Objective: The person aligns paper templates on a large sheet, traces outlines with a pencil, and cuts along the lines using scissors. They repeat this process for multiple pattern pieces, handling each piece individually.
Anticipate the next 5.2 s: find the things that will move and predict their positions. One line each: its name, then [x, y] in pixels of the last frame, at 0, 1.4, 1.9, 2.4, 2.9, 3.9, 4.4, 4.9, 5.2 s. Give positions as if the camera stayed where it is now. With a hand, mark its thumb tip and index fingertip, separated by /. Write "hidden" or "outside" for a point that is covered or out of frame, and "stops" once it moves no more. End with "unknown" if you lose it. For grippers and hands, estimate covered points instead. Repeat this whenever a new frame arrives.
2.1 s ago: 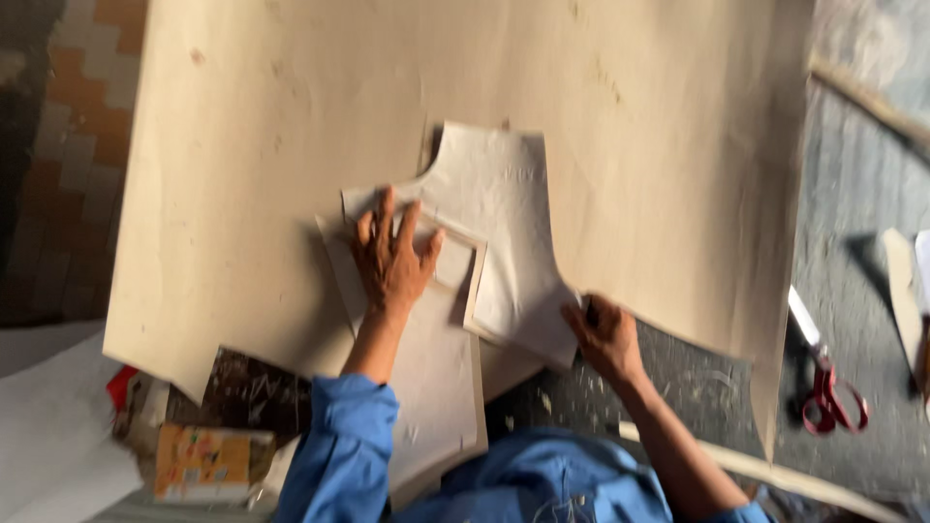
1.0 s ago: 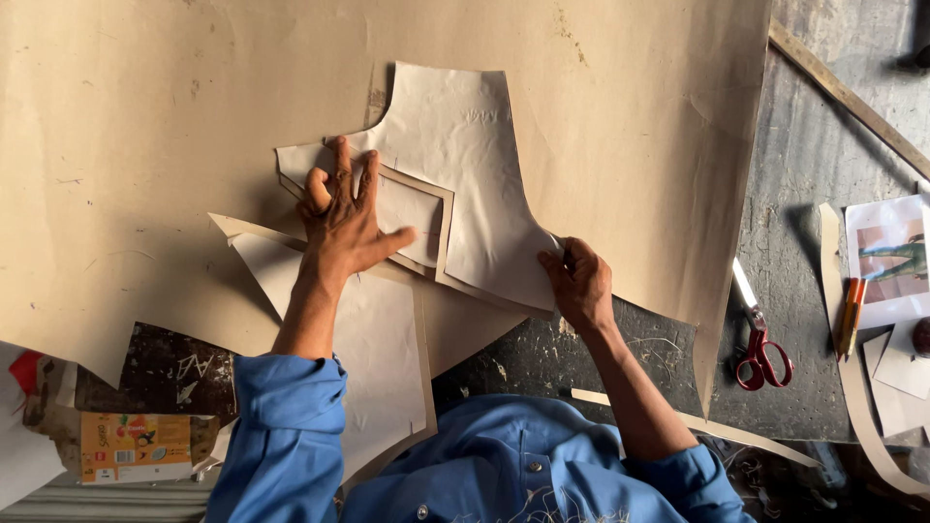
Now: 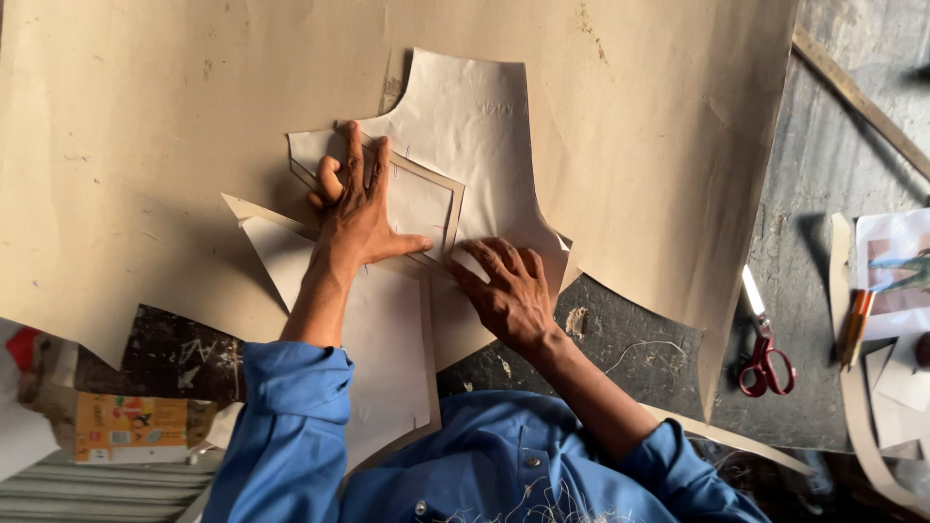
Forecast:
large boot-shaped paper template: [480, 157] [542, 102] stops
small tapered paper template: [407, 203] [475, 195] [499, 151] [496, 154] [490, 160] [481, 170] [486, 162] stops
large triangular paper template: [375, 323] [375, 323] [375, 323] [375, 323] [375, 323] [474, 288] [477, 275] [473, 266] [475, 265]
left hand: [423, 251]/[380, 141] [377, 158]/[380, 129] [431, 137]/[411, 105] [423, 132]/[416, 91] [419, 143]/[412, 105] [482, 266]/[439, 202] [477, 257]/[441, 200] [462, 242]/[399, 159] [463, 237]/[395, 147]
right hand: [461, 283]/[443, 259] [564, 228]/[560, 207] [554, 218]/[560, 172] [543, 219]/[548, 176] [543, 220]/[545, 177] [527, 223]/[532, 182] [528, 222]/[535, 180] [522, 224]/[533, 180] [521, 231]/[529, 185]

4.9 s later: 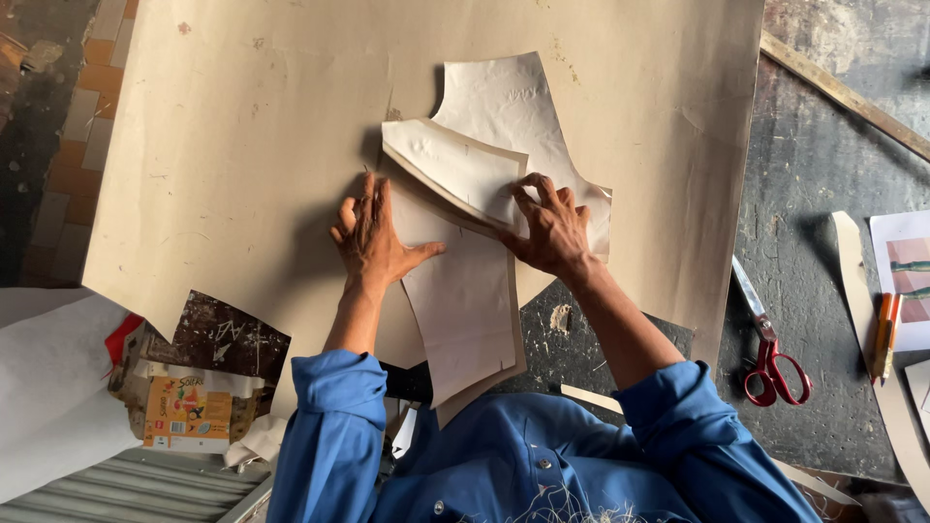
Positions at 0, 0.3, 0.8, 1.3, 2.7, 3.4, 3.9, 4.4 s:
small tapered paper template: [461, 171] [453, 175] [443, 167] [379, 113] stops
large triangular paper template: [453, 276] [455, 275] [449, 272] [370, 205] stops
left hand: [444, 254]/[383, 180] [444, 249]/[378, 169] [445, 243]/[397, 166] [565, 265]/[561, 198] [102, 489]/[105, 468] outside outside outside
right hand: [498, 236]/[509, 194] [495, 242]/[503, 199] [508, 227]/[516, 181] [688, 376]/[710, 352] [580, 310]/[550, 276] [486, 502]/[495, 486] [417, 467]/[419, 461] [403, 516]/[396, 512]

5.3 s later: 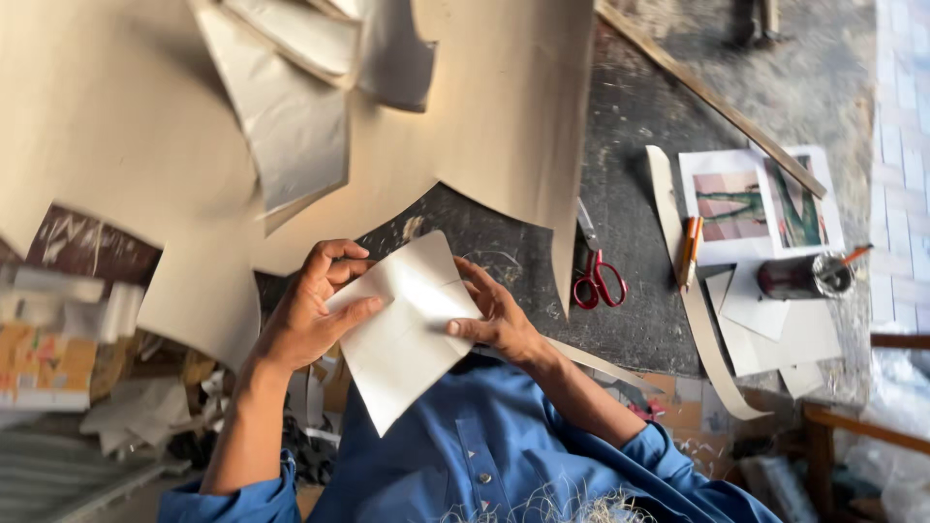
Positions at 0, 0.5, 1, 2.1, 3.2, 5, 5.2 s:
squarish white paper piece: [404, 323] [540, 196] [549, 212] [470, 142] [492, 150] [467, 137] [467, 137]
orange pencil and craft knife bunch: [689, 250] [689, 250] [689, 250] [689, 250] [689, 250] [753, 282] [767, 296]
long curved cream paper strip: [693, 298] [693, 298] [693, 298] [693, 298] [693, 298] [693, 298] [736, 281]
left hand: [381, 300]/[365, 247] [495, 223]/[505, 192] [498, 202]/[535, 192] [391, 120]/[390, 74] [451, 143]/[469, 101] [477, 151]/[493, 91] [481, 154]/[498, 96]
right hand: [449, 322]/[451, 262] [600, 244]/[607, 229] [642, 289]/[658, 277] [504, 168]/[519, 169] [560, 128]/[582, 112] [749, 281]/[773, 276] [751, 309]/[765, 303]

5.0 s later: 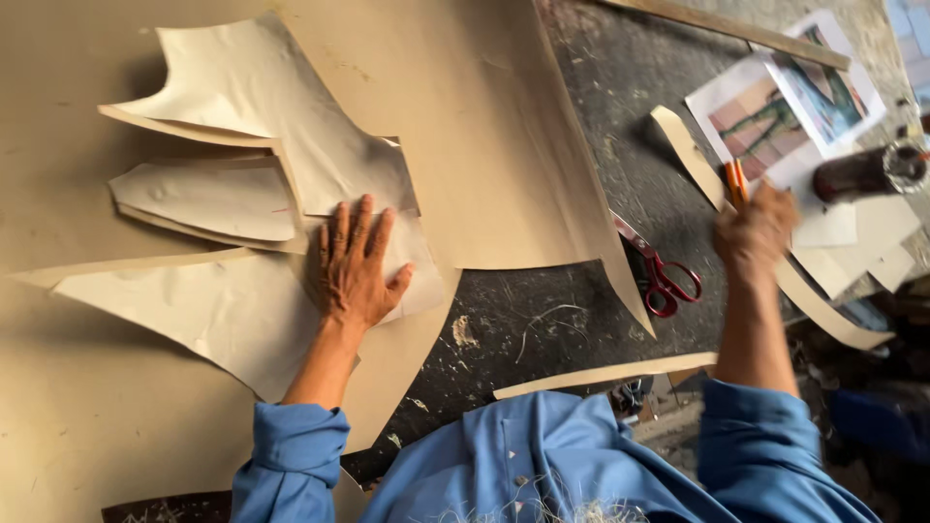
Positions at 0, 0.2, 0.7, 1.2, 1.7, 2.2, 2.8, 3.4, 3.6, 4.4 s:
squarish white paper piece: [389, 266] [389, 266] [389, 266] [389, 266] [389, 266] [389, 266] [376, 281] [371, 328] stops
red-handled scissors: [650, 261] [650, 261] [650, 261] [650, 261] [650, 261] [650, 261] [650, 261] [649, 290] [687, 313] [488, 389]
orange pencil and craft knife bunch: [737, 186] [755, 191] [508, 242] [462, 243] [472, 247] [480, 284] [647, 185] stops
long curved cream paper strip: [763, 247] [722, 230] [704, 246] stops
left hand: [409, 266]/[386, 208] [414, 268]/[394, 211] [412, 263]/[393, 208] [419, 271]/[398, 207] [420, 269]/[397, 207] [421, 273]/[394, 207] [417, 285]/[375, 230] [408, 379]/[400, 340] [400, 390]/[401, 343] [407, 393]/[416, 354]
right hand: [733, 202]/[754, 186] [751, 226]/[762, 214] [482, 234]/[467, 226] [440, 239]/[438, 217] [442, 242]/[440, 234] [456, 284]/[446, 270] [645, 256]/[644, 230] [656, 306]/[686, 323] [701, 355]/[700, 359] [502, 409]/[539, 406]

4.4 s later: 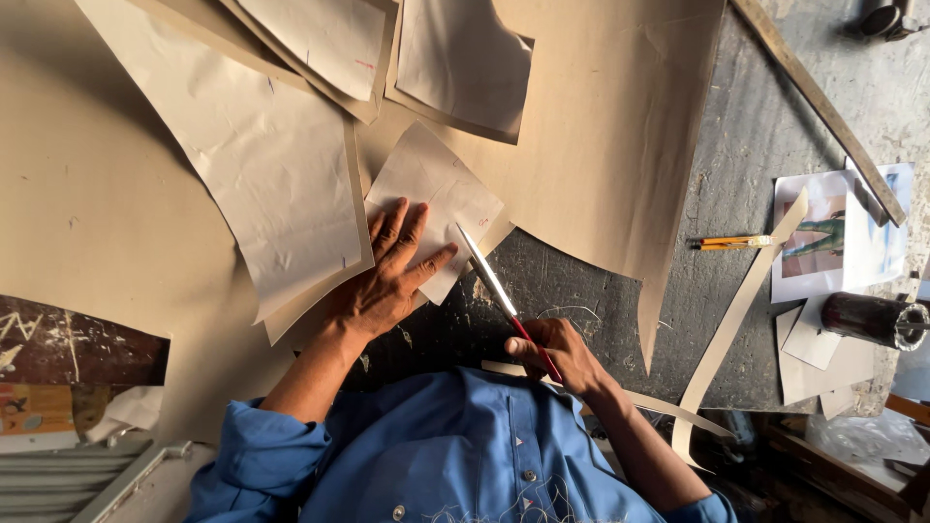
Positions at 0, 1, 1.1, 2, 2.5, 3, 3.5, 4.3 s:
red-handled scissors: [514, 320] [506, 311] [506, 310] [490, 296] [483, 287] [478, 283] [462, 266] [453, 255]
left hand: [418, 278]/[457, 248] [424, 280]/[461, 247] [424, 281]/[460, 246] [429, 259]/[439, 208] [398, 214]/[417, 141] [395, 215]/[409, 139] [391, 218]/[396, 137] [394, 216]/[387, 132]
right hand: [509, 344]/[529, 361] [503, 341]/[524, 360] [504, 341]/[524, 360] [488, 321]/[504, 342] [480, 315]/[497, 335] [479, 313]/[502, 333] [466, 292]/[487, 315] [457, 283]/[475, 303]

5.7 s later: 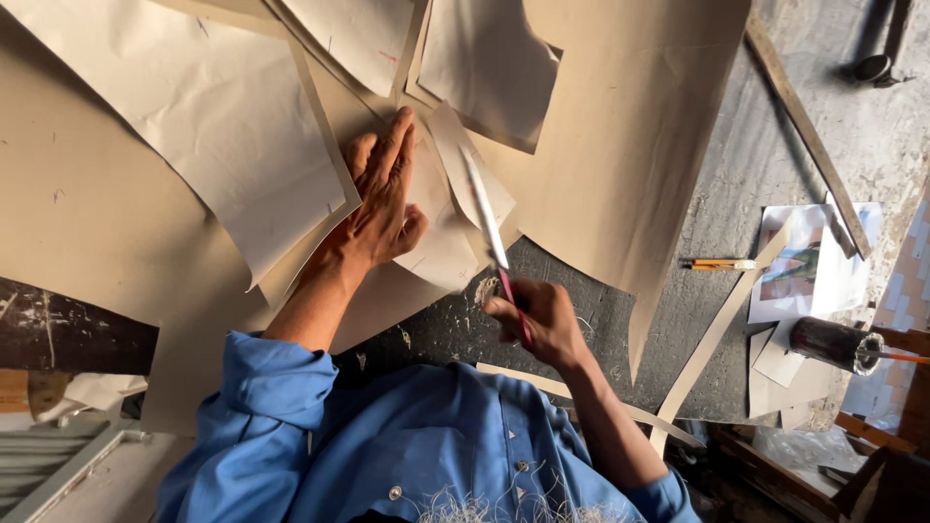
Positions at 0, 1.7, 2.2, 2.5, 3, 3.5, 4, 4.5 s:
squarish white paper piece: [433, 225] [534, 151] stops
narrow white paper piece: [468, 167] [468, 167] [468, 167] [468, 167] [622, 99] [641, 366] [430, 306] [450, 277]
red-handled scissors: [503, 272] [699, 248] stops
dark glue can with brush: [836, 344] hidden [626, 319] [657, 310] [690, 276] stops
large beige pattern sheet: [349, 87] [349, 87] [383, 77] [444, 85] [313, 122] stops
left hand: [405, 217]/[402, 128] [280, 372]/[250, 360] [291, 324]/[260, 320] [368, 338]/[371, 379] [574, 125]/[582, 115] [550, 370]/[520, 357] [374, 276]/[346, 245] [381, 281]/[386, 242]

